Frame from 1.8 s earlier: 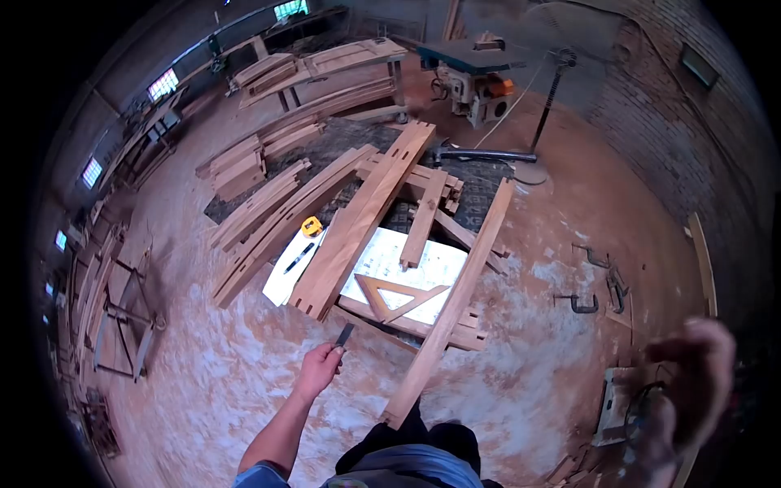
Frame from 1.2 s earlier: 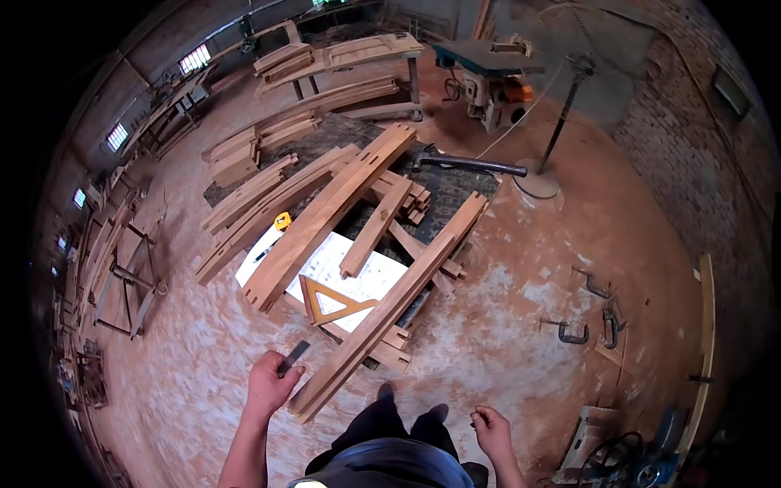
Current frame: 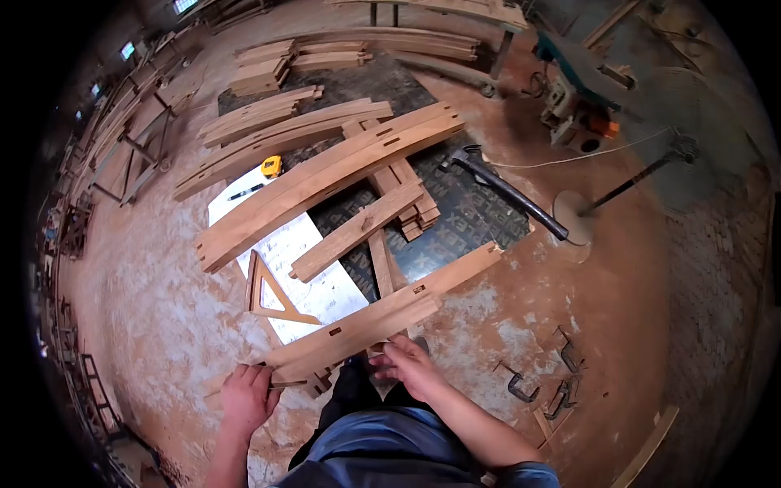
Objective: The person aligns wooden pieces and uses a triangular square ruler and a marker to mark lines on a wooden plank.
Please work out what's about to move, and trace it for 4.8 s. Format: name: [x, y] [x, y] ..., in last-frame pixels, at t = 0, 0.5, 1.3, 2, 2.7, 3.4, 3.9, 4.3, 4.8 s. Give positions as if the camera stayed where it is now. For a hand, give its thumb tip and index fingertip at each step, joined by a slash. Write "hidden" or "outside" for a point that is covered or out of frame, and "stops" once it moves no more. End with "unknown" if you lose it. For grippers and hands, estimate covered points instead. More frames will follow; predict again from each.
long wooden plank with three mortises: [364, 326] [356, 327] [356, 327] [353, 329] [326, 349] [324, 347] [328, 346] stops
shorter curved wooden piece: [336, 351] [342, 370] [333, 363] [326, 364] [311, 373] [300, 374] stops
flat steel chisel: [284, 384] [303, 405] [295, 395] [292, 402] [251, 398] stops
left hand: [279, 391]/[270, 371] [292, 410]/[285, 386] [279, 398]/[273, 376] [282, 397]/[273, 382] [258, 388]/[269, 391] [257, 381]/[267, 381] stops
right hand: [386, 345]/[377, 338] [417, 334]/[409, 334] [403, 330]/[401, 337] [404, 331]/[402, 333] [427, 321]/[417, 326] [426, 322]/[430, 308] [416, 320]/[421, 309] stops

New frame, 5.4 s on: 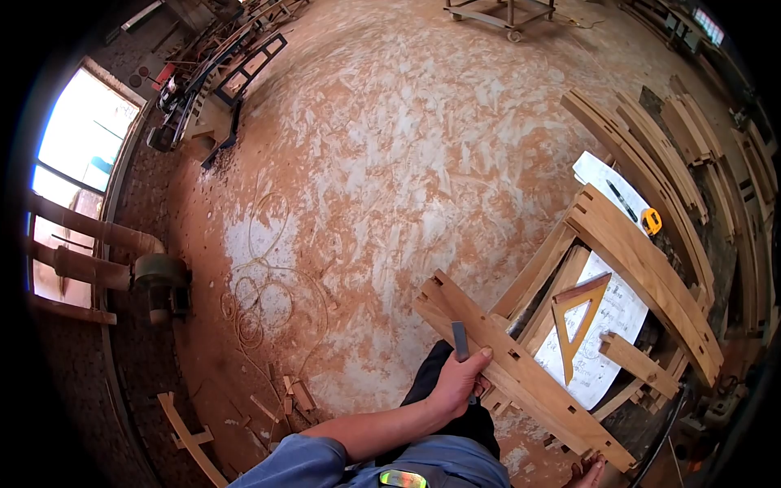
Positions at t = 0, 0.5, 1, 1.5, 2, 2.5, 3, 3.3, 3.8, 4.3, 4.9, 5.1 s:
long wooden plank with three mortises: [525, 370] [527, 375] [557, 398] [560, 405] [565, 410] [564, 409] [561, 405] [558, 401] [555, 398] [551, 396] [552, 399] [567, 408]
shorter curved wooden piece: [504, 379] [506, 383] [522, 397] [527, 401] [535, 405] [536, 404] [529, 400] [526, 401] [522, 397] [517, 395] [518, 396] [535, 406]
left hand: [487, 351]/[489, 359] [477, 347]/[482, 358] [479, 342]/[481, 349] [475, 335]/[476, 342] [479, 334]/[480, 346] [477, 335]/[478, 346] [478, 336]/[475, 347] [477, 339]/[476, 351] [480, 340]/[479, 353] [475, 340]/[478, 352] [477, 340]/[474, 349] [478, 339]/[477, 344]
right hand: [600, 462]/[598, 454] [601, 458]/[600, 452] [591, 473]/[594, 466] [580, 459]/[581, 451] [576, 451]/[582, 442] [576, 450]/[581, 441] [573, 452]/[581, 443] [577, 463]/[584, 455] [587, 471]/[590, 464] [586, 464]/[588, 457] [571, 463]/[592, 458] [570, 463]/[607, 453]

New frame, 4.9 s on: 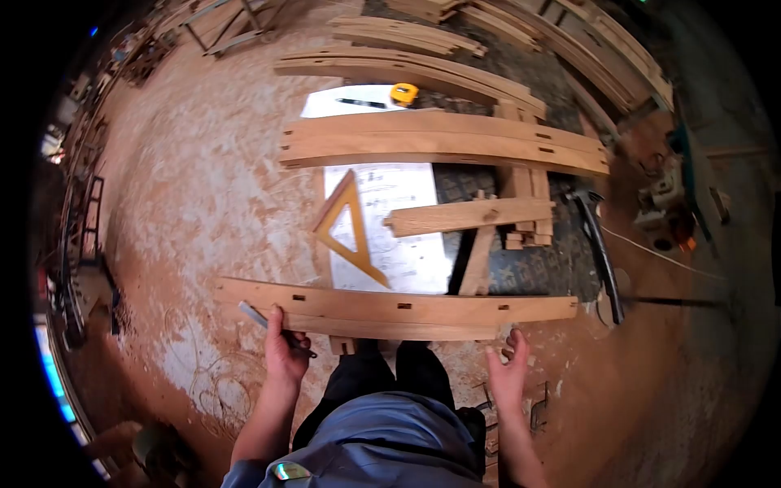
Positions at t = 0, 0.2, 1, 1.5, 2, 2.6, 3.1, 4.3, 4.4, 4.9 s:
long wooden plank with three mortises: [400, 307] [406, 307] [407, 307] [418, 308] [418, 308] [414, 309] [409, 309] [436, 309] [436, 309] [431, 313]
shorter curved wooden piece: [360, 327] [363, 327] [361, 326] [366, 325] [368, 326] [366, 327] [362, 329] [380, 329] stops
flat steel chisel: [265, 322] [265, 323] [265, 323] [263, 318] [263, 319] [266, 321] [268, 323] [266, 335] [254, 335] [248, 317]
left hand: [273, 307]/[284, 314] [274, 305]/[284, 310] [272, 304]/[284, 306] [273, 301]/[284, 304] [274, 302]/[287, 304] [276, 304]/[288, 306] [280, 305]/[291, 308] [283, 334]/[299, 346] [271, 332]/[283, 342] [266, 313]/[274, 326]
right hand: [487, 349]/[513, 330] [473, 353]/[506, 319] [445, 357]/[449, 350] [455, 340]/[451, 339] [480, 343]/[480, 341] [489, 356]/[518, 336] [445, 341]/[451, 293] [488, 338]/[495, 298] stops

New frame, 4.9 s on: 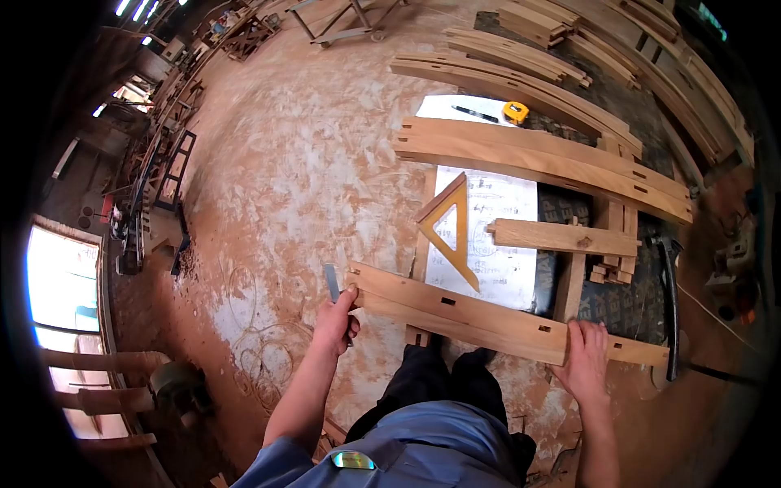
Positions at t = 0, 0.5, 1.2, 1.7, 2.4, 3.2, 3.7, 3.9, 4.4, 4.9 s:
long wooden plank with three mortises: [512, 322] [520, 324] [553, 333] [544, 331] [547, 330] [539, 327] [520, 326] stops
shorter curved wooden piece: [458, 329] [467, 332] [504, 340] [498, 339] [500, 339] [497, 338] [474, 336] stops
flat steel chisel: [332, 287] [328, 281] [329, 282] [329, 282] [330, 282] [335, 287] [390, 277] [496, 273] [571, 288] [579, 344]
left hand: [352, 287]/[355, 302] [347, 288]/[347, 301] [346, 278]/[347, 291] [346, 281]/[344, 294] [347, 278]/[346, 297] [352, 282]/[352, 301] [379, 294]/[386, 302] [482, 300]/[488, 303] [545, 280]/[551, 275] [484, 109]/[489, 104]
right hand: [554, 362]/[572, 322] [567, 364]/[598, 334] [588, 381]/[601, 368] [588, 379]/[602, 365] [588, 379]/[602, 365] [589, 382]/[603, 366] [568, 378]/[572, 366] [504, 361]/[508, 340] [516, 288]/[513, 285] [545, 334]/[536, 328]

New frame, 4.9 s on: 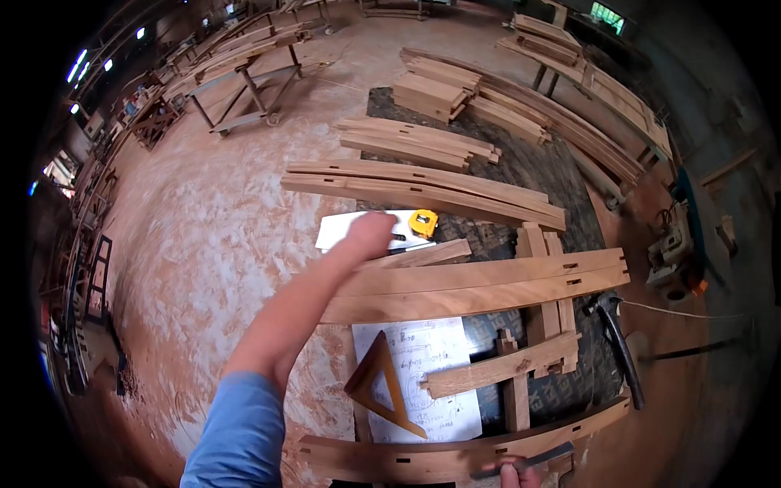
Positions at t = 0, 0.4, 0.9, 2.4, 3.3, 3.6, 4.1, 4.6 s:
flat steel chisel: [537, 459] [510, 485] [446, 417] [392, 391] [421, 420] stops
yellow triangular square ruler: [381, 389] [381, 389] [381, 389] [294, 407] [420, 466] outside outside [469, 479]
black marker pen: [395, 237] [389, 232] [371, 329] [253, 394] outside outside outside [532, 476]
left hand: [389, 237]/[394, 227] [374, 230]/[372, 231] [355, 349]/[351, 342] [262, 423]/[263, 415] [384, 487]/[379, 464] outside/[441, 480] outside outside
right hand: [503, 466]/[493, 462] outside/[483, 487] [459, 431]/[465, 431] [418, 415]/[414, 404] outside outside outside [523, 484]/[515, 484]

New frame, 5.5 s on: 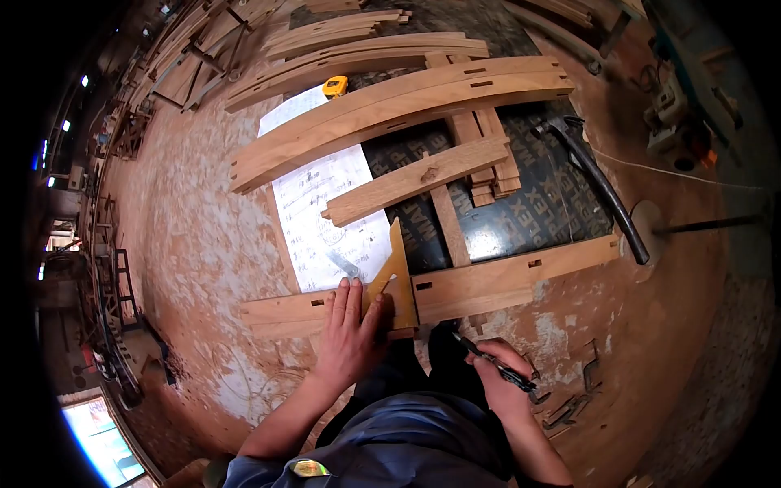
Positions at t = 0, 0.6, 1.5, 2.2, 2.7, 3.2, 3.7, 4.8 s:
black marker pen: [495, 362] [497, 356] [493, 366] [475, 362] [463, 358] [454, 348] [450, 347] [456, 360]
left hand: [387, 337]/[379, 297] [378, 326]/[381, 293] [376, 326]/[383, 294] [378, 329]/[384, 292] [380, 330]/[386, 292] [380, 330]/[387, 291] [383, 326]/[392, 294] [381, 326]/[398, 296]
right hand: [470, 361]/[475, 349] [480, 357]/[481, 341] [471, 358]/[477, 346] [451, 356]/[459, 341] [442, 352]/[452, 335] [437, 343]/[447, 329] [434, 342]/[444, 325] [439, 351]/[449, 340]

